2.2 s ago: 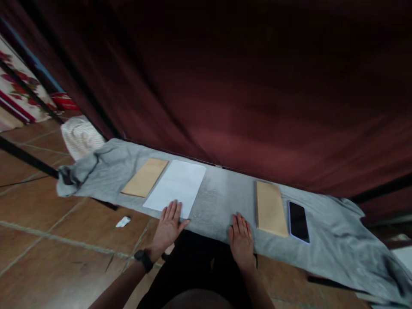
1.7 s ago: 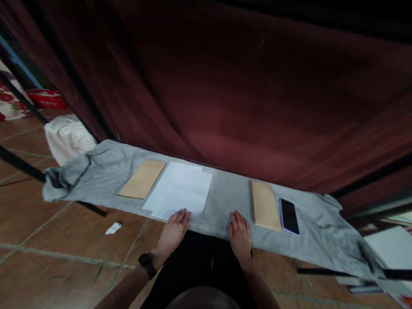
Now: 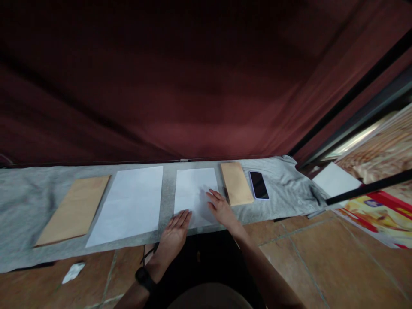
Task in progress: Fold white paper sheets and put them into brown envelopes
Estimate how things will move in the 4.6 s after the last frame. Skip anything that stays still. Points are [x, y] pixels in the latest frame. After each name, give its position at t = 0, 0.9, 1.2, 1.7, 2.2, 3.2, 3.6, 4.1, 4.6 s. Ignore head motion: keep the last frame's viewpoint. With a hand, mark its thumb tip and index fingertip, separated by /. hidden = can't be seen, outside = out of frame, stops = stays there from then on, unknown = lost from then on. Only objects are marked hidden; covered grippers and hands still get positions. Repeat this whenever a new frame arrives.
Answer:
left hand: [182, 227]/[192, 214] [197, 184]/[198, 175] [194, 183]/[191, 174] [194, 205]/[194, 192] [191, 233]/[196, 218] [195, 226]/[199, 211] [203, 217]/[201, 202] [190, 227]/[185, 209] [185, 224]/[191, 215]
right hand: [211, 203]/[207, 194] [198, 179]/[198, 173] [198, 179]/[200, 172] [199, 206]/[201, 193] [209, 228]/[208, 212] [209, 222]/[208, 206] [206, 215]/[205, 202] [214, 220]/[215, 205] [215, 225]/[214, 209]

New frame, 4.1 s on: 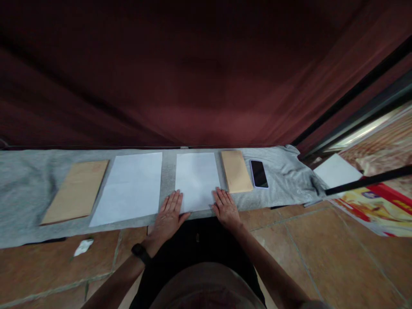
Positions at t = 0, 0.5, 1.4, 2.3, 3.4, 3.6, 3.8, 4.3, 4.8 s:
left hand: [189, 212]/[184, 195] [184, 209]/[189, 201] [176, 200]/[177, 199] [177, 180]/[176, 182] [178, 176]/[175, 178] [178, 176]/[175, 178] [181, 175]/[176, 170] [194, 177]/[193, 167] [189, 175]/[183, 166]
right hand: [213, 206]/[213, 192] [213, 210]/[213, 196] [217, 194]/[214, 193] [213, 176]/[216, 168] [199, 177]/[201, 168] [199, 179]/[201, 170] [199, 180]/[201, 170] [198, 176]/[198, 168] [202, 173]/[206, 164]

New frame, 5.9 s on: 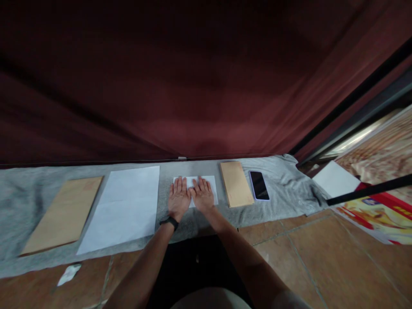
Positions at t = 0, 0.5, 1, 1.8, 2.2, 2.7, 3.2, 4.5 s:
white paper sheet: [194, 191] [194, 191] [194, 188] [195, 199] [195, 203] stops
left hand: [188, 190]/[185, 179] [181, 192]/[175, 183] [180, 190]/[176, 192] unknown
right hand: [192, 190]/[194, 180] [202, 189]/[208, 178] [204, 189]/[207, 180] [210, 199]/[201, 198] [209, 212]/[204, 211] [197, 204]/[197, 192] [199, 204]/[196, 192] [202, 204]/[203, 192]

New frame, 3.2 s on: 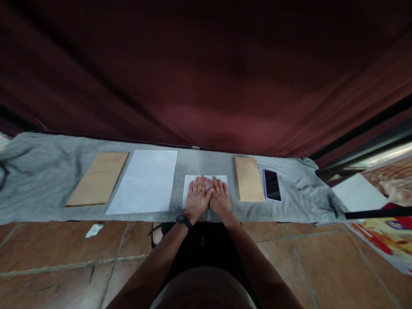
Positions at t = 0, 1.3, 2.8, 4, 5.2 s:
left hand: [210, 191]/[207, 179] [207, 192]/[206, 181] [202, 189]/[204, 178] [192, 198]/[185, 187] [196, 205]/[191, 206]
right hand: [210, 193]/[209, 181] [213, 192]/[216, 182] [203, 188]/[204, 178] [216, 190]/[219, 180] [219, 178]/[219, 172]

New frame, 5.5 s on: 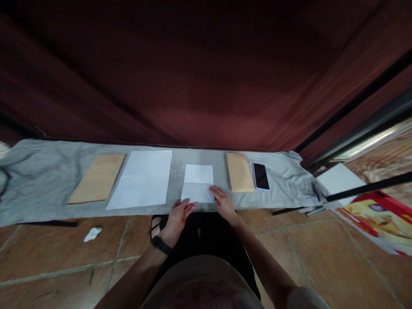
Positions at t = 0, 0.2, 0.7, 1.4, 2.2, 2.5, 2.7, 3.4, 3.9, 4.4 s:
left hand: [191, 199]/[186, 201] [192, 201]/[187, 203] [190, 213]/[194, 198] [188, 182]/[186, 187] [189, 174]/[186, 177] [190, 173]/[186, 174] [190, 172]/[186, 174] [190, 172]/[185, 173] [194, 174]/[193, 170] [201, 179]/[198, 170]
right hand: [218, 199]/[208, 188] [217, 205]/[208, 192] [217, 204]/[207, 196] [213, 183]/[212, 186] [213, 178]/[216, 180] [213, 176]/[216, 178] [212, 175]/[217, 177] [204, 179]/[206, 171] stops

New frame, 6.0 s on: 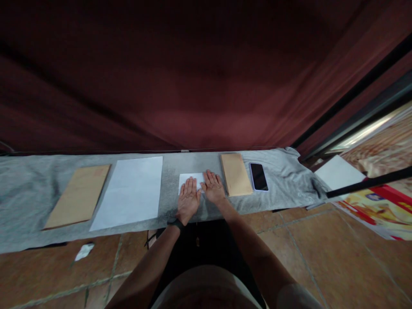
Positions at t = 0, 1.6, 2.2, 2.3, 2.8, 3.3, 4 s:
white paper sheet: [194, 184] [202, 187] [196, 192] stops
left hand: [199, 191]/[195, 180] [191, 195]/[185, 185] [181, 195]/[180, 180] [182, 194]/[181, 182] [201, 196]/[195, 184] [195, 197]/[187, 185] [192, 197]/[188, 186]
right hand: [202, 184]/[204, 174] [206, 191]/[197, 191] [199, 198]/[198, 187] [198, 199]/[198, 187] [201, 200]/[198, 188] [206, 196]/[207, 185] [196, 196]/[197, 185]

